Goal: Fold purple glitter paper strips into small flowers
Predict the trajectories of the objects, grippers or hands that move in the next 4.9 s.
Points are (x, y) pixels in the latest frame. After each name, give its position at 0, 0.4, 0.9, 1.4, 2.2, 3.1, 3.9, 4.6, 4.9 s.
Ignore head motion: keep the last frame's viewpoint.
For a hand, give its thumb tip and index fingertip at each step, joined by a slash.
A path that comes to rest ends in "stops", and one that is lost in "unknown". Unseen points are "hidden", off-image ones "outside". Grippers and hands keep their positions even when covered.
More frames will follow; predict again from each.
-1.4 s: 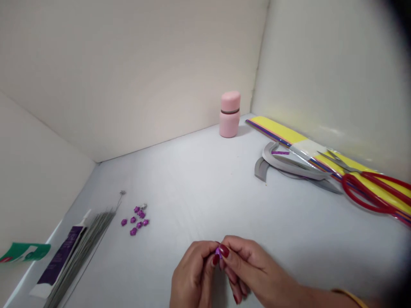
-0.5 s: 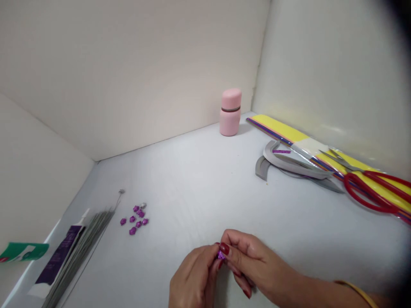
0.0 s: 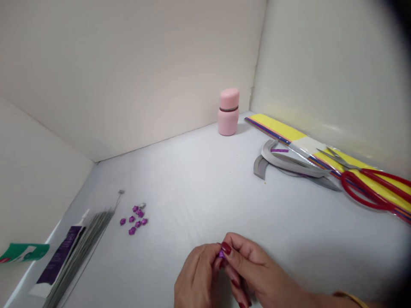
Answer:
left hand: (217, 261)/(228, 253) (218, 259)/(227, 255) (214, 259)/(226, 253) (218, 261)/(228, 257) (211, 259)/(218, 251) (213, 262)/(226, 255) (216, 258)/(227, 257) (214, 259)/(221, 248) (216, 259)/(226, 249)

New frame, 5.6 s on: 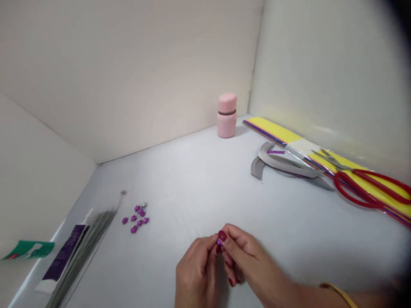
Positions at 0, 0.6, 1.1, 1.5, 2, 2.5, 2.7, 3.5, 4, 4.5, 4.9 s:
left hand: (214, 249)/(225, 242) (211, 252)/(216, 240) (212, 255)/(221, 243) (213, 257)/(222, 244) (208, 252)/(215, 238) (208, 254)/(216, 241) (208, 254)/(216, 242) (207, 250)/(214, 237) stops
right hand: (217, 232)/(224, 255) (215, 234)/(221, 256) (214, 234)/(222, 254) (216, 236)/(224, 258) (216, 244)/(213, 247) (219, 247)/(211, 252) (221, 248)/(213, 255) (212, 235)/(216, 251) (212, 240)/(215, 250) (221, 245)/(211, 246) (223, 242)/(214, 248)

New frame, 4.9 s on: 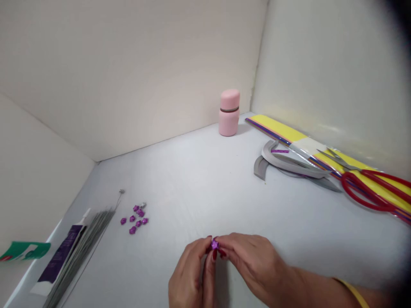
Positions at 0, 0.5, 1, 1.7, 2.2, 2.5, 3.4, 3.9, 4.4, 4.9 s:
left hand: (207, 254)/(214, 243) (207, 256)/(216, 249) (207, 257)/(216, 250) (209, 255)/(216, 243) (210, 257)/(217, 247) (207, 256)/(214, 245) (207, 255)/(217, 245) (211, 257)/(216, 247) (208, 257)/(216, 253) (207, 258)/(218, 256)
right hand: (226, 247)/(216, 252) (227, 250)/(215, 253) (229, 252)/(217, 262) (222, 247)/(211, 247) (221, 247)/(212, 248) (225, 250)/(213, 249) (224, 247)/(210, 240) (224, 249)/(213, 245) (228, 250)/(213, 251) (233, 251)/(214, 254)

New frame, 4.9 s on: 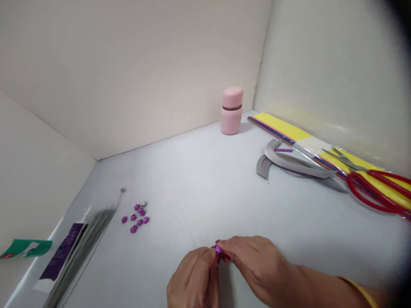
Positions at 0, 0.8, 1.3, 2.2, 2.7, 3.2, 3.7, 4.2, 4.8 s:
left hand: (209, 259)/(221, 257) (209, 258)/(218, 252) (210, 256)/(218, 245) (210, 259)/(219, 256) (210, 257)/(216, 250) (212, 257)/(217, 252) (213, 255)/(215, 240) (215, 256)/(218, 248) (212, 259)/(219, 247)
right hand: (236, 252)/(217, 254) (230, 252)/(216, 253) (226, 251)/(213, 246) (236, 252)/(219, 253) (224, 252)/(217, 253) (226, 252)/(214, 253) (226, 250)/(217, 253) (223, 250)/(214, 252) (222, 250)/(213, 255)

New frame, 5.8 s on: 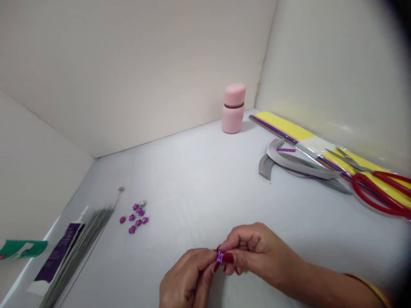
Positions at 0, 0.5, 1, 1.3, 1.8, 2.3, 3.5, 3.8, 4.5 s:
small purple glitter paper flower: (220, 257) (220, 255) (217, 252) (219, 254) (219, 256) (221, 257) (219, 249) (219, 251) (218, 245)
left hand: (212, 262)/(222, 260) (210, 263)/(221, 260) (214, 262)/(219, 251) (214, 262)/(222, 251) (214, 262)/(217, 255) unknown

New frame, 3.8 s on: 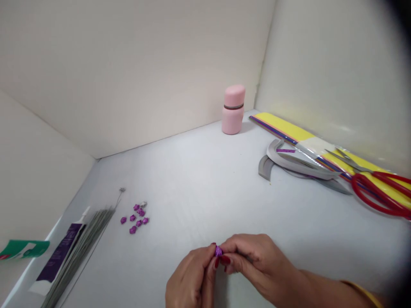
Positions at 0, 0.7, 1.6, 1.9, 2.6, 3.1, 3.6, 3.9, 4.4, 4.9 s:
small purple glitter paper flower: (219, 252) (218, 246) (211, 257) (207, 275) (207, 254) (208, 255) (207, 253) (208, 252) stops
left hand: (213, 261)/(219, 249) (212, 254)/(220, 249) (207, 262)/(214, 258) (203, 274)/(213, 271) (204, 264)/(208, 247) (199, 264)/(209, 253) (199, 264)/(210, 256) (198, 263)/(210, 254) (200, 263)/(209, 251) (201, 263)/(211, 254)
right hand: (223, 256)/(219, 267) (226, 252)/(222, 267) (220, 266)/(207, 266) (215, 283)/(200, 280) (217, 258)/(203, 262) (220, 263)/(207, 265) (223, 261)/(206, 267) (220, 262)/(206, 266) (217, 259)/(202, 257) (219, 264)/(206, 258)

